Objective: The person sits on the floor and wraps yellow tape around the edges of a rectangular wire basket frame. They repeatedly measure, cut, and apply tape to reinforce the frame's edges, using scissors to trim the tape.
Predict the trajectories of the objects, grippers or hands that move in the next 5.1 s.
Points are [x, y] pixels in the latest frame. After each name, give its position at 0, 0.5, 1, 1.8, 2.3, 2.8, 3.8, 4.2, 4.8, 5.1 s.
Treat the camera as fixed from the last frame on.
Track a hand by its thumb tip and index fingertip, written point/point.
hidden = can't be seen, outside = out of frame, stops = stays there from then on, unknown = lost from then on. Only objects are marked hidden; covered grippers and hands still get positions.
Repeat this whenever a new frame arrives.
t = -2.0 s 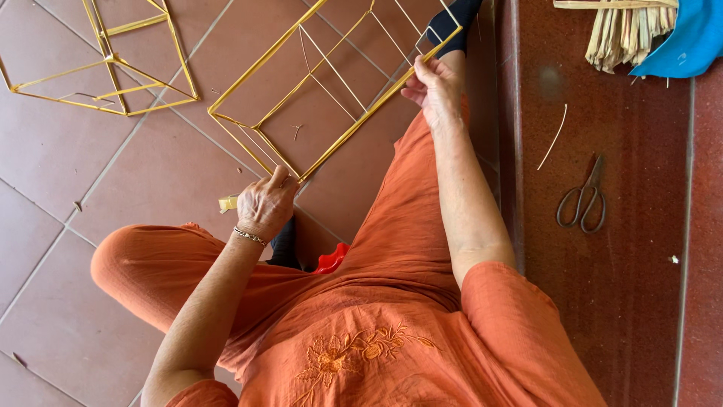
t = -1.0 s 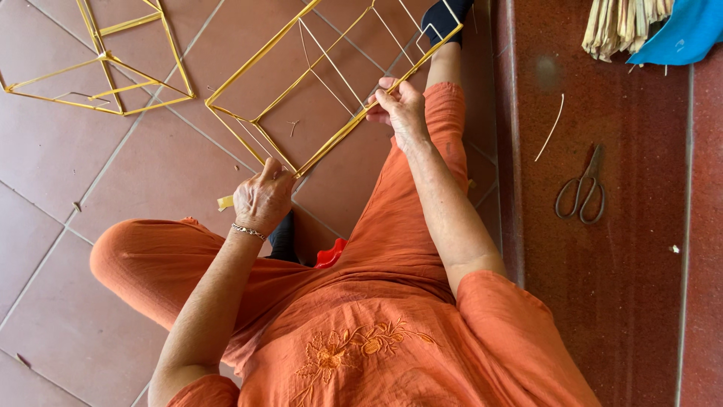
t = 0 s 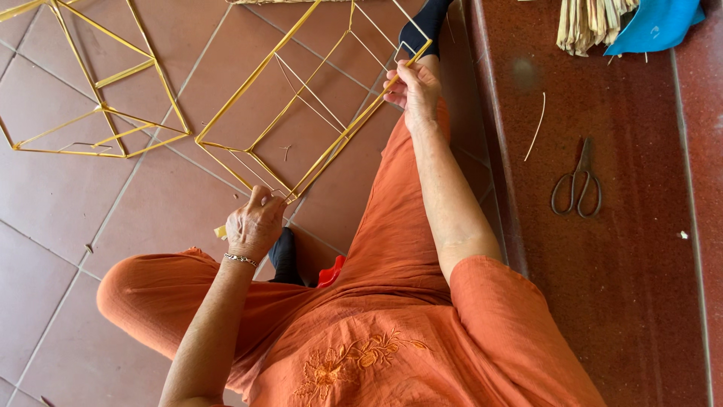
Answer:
yellow-taped rectangular wire basket frame: [316, 90] [315, 88] [315, 86] [314, 86] [315, 87] [310, 97] [293, 120] [293, 111] [305, 109] [305, 101]
roll of yellow tape: [224, 231] [224, 231] [226, 228] [230, 223] [232, 222] [239, 226] hidden hidden hidden hidden
dark metal scissors: [580, 181] [580, 181] [580, 181] [580, 181] [580, 181] [580, 181] [583, 178] [581, 172] [597, 168] [470, 156]
left hand: [285, 204]/[281, 205] [286, 203]/[281, 204] [288, 199]/[282, 202] [292, 194]/[287, 197] [288, 197]/[284, 194] [296, 196]/[285, 197] [289, 195]/[286, 192] [281, 186]/[279, 181] [289, 187]/[286, 185] [291, 185]/[282, 187]
right hand: [399, 57]/[398, 59] [401, 53]/[397, 62] [395, 67]/[383, 68] [341, 126]/[345, 120] [338, 130]/[334, 135] [294, 178]/[289, 186] [564, 192]/[581, 191] [571, 190]/[591, 182] [583, 158]/[596, 161] [498, 162]/[461, 148]

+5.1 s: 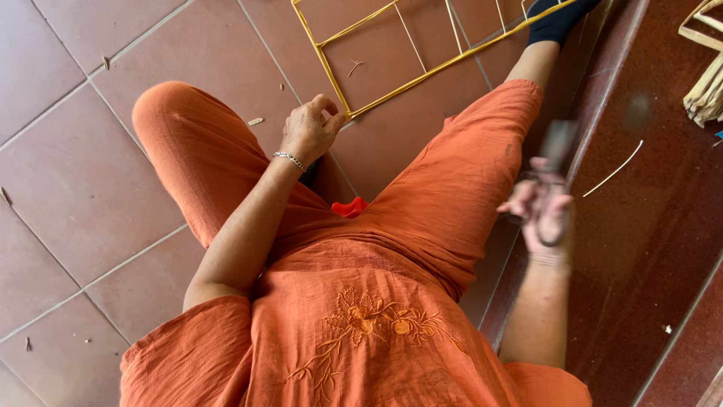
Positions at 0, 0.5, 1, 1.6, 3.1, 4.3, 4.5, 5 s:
yellow-taped rectangular wire basket frame: [407, 34] [427, 26] [431, 19] [433, 4] [394, 1] [363, 21] [374, 27] [404, 36]
roll of yellow tape: hidden [339, 137] [343, 137] [348, 133] [250, 44] [347, 163] [345, 153] [324, 149]
dark metal scissors: [551, 187] [375, 152] [372, 143] [519, 141] [603, 238] stops
left hand: [345, 117]/[334, 113] [348, 115]/[341, 115] [350, 115]/[345, 117] [364, 129]/[357, 126] [268, 11]/[263, 11] [357, 152]/[347, 154] [353, 139]/[345, 139] [332, 133]/[329, 132]
right hand: [569, 204]/[533, 169] [387, 160]/[370, 151] [377, 147]/[367, 141] [504, 155]/[523, 137] [490, 81]/[489, 72] [438, 63]/[428, 61] [448, 83]/[432, 91] [446, 100]/[439, 88]

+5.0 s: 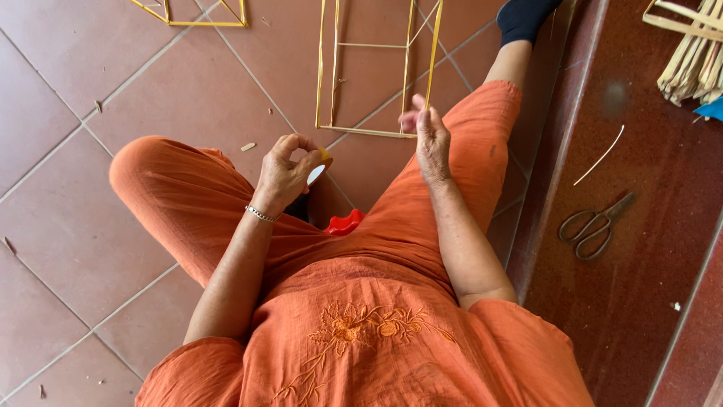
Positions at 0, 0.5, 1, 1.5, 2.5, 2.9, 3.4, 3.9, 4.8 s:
yellow-taped rectangular wire basket frame: [378, 54] [371, 76] [371, 76] [370, 78] [366, 75] [365, 74] [368, 72] [368, 71] [364, 65]
roll of yellow tape: [314, 170] [368, 175] [373, 176] [385, 158] [312, 171] [270, 142] [255, 129] [255, 135] [307, 173]
left hand: [320, 153]/[317, 153] [368, 176]/[372, 166] [374, 202]/[372, 164] [381, 169]/[379, 154] [323, 164]/[318, 163] [315, 139]/[283, 139] [310, 132]/[304, 128] [309, 149]/[316, 138] [374, 158]/[364, 161]
right hand: [427, 109]/[419, 98] [383, 180]/[388, 170] [405, 167]/[408, 169] [417, 145]/[422, 150] [414, 141]/[426, 141] [414, 142]/[427, 144] [413, 141]/[406, 142] [406, 140]/[412, 137] [413, 128]/[404, 131]

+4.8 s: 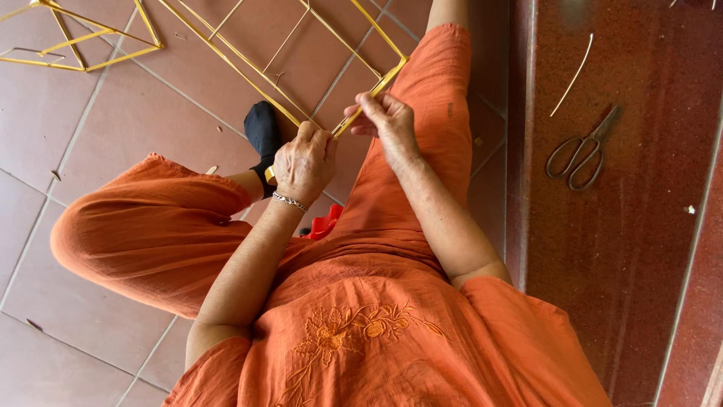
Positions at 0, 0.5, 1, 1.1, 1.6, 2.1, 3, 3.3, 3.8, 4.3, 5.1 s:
yellow-taped rectangular wire basket frame: [291, 43] [290, 35] [287, 39] [286, 38] [303, 72] [309, 73] [312, 65] [321, 66] [321, 64] [301, 57] [267, 19]
roll of yellow tape: [272, 173] [273, 171] [270, 172] [270, 174] [309, 157] [307, 159] [303, 163] [308, 163] [310, 170] [314, 151] outside
dark metal scissors: [584, 150] [584, 150] [584, 150] [584, 150] [583, 140] [582, 146] [365, 175] [355, 172] [359, 174] [582, 134] [579, 145]
left hand: [335, 137]/[326, 143] [335, 139]/[326, 143] [333, 140]/[324, 147] [333, 144]/[323, 144] [316, 158]/[300, 142] [310, 152]/[306, 150] [313, 154]/[306, 154] [319, 156]/[311, 154] [321, 163]/[313, 164] [316, 147]/[310, 146] outside
right hand: [365, 94]/[359, 99] [351, 106]/[356, 112] [382, 73]/[381, 82] [387, 76]/[385, 85] [600, 135]/[611, 138] [572, 155]/[599, 147] [372, 180]/[371, 183] [356, 178]/[354, 164] [371, 190]/[367, 160] [571, 136]/[601, 127] [370, 92]/[368, 74]

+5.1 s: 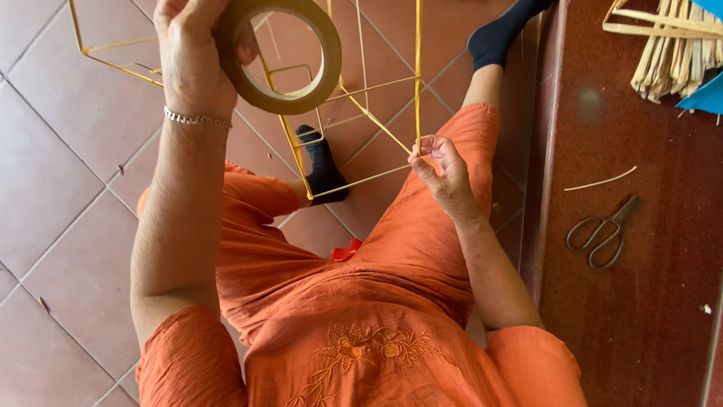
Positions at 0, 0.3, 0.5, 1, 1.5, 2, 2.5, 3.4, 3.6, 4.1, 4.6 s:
yellow-taped rectangular wire basket frame: [350, 85] [350, 51] [375, 46] [397, 72] [397, 72] [400, 51] [390, 51] [390, 59] [387, 65] [387, 64] [411, 65]
roll of yellow tape: [279, 53] [269, 20] [260, 47] [365, 181] [392, 180] [414, 141] [419, 136] hidden hidden [244, 137] hidden
left hand: outside/[231, 9] outside outside [370, 162]/[375, 152] [398, 204]/[401, 160] [407, 174]/[405, 146] [407, 160]/[408, 136] [325, 111]/[296, 113] [324, 108]/[305, 96] [338, 118]/[323, 120] [363, 143]/[353, 152]
right hand: [419, 155]/[418, 141] [448, 103]/[440, 102] [475, 69]/[465, 73] [463, 124]/[470, 112] [430, 161]/[434, 164] [481, 99]/[485, 104] [476, 89]/[504, 76] [476, 83]/[486, 85] [476, 82]/[468, 82] [456, 93]/[458, 92] [448, 120]/[453, 104]

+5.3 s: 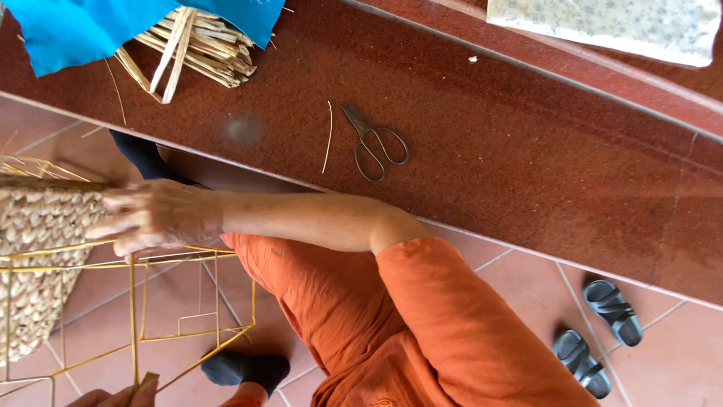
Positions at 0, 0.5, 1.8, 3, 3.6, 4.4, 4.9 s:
yellow-taped rectangular wire basket frame: [119, 311] [104, 281] [87, 338] [140, 304] [136, 299] [72, 324] [156, 293]
roll of yellow tape: hidden hidden [192, 398] [196, 376] [197, 370] [226, 364] outside
dark metal scissors: [374, 142] [374, 142] [377, 121] [232, 350] [223, 356] [388, 106] [323, 158]
left hand: [143, 399]/[151, 374] [137, 345]/[134, 355] [182, 404]/outside [201, 362]/[192, 365] [204, 354]/[201, 362] [217, 365]/[214, 363] outside
right hand: [132, 254]/[118, 252] [172, 222]/[149, 221] [381, 132]/[386, 100] [251, 365]/[228, 334] [251, 359]/[222, 331] [388, 111]/[394, 89] [189, 177]/[168, 147]

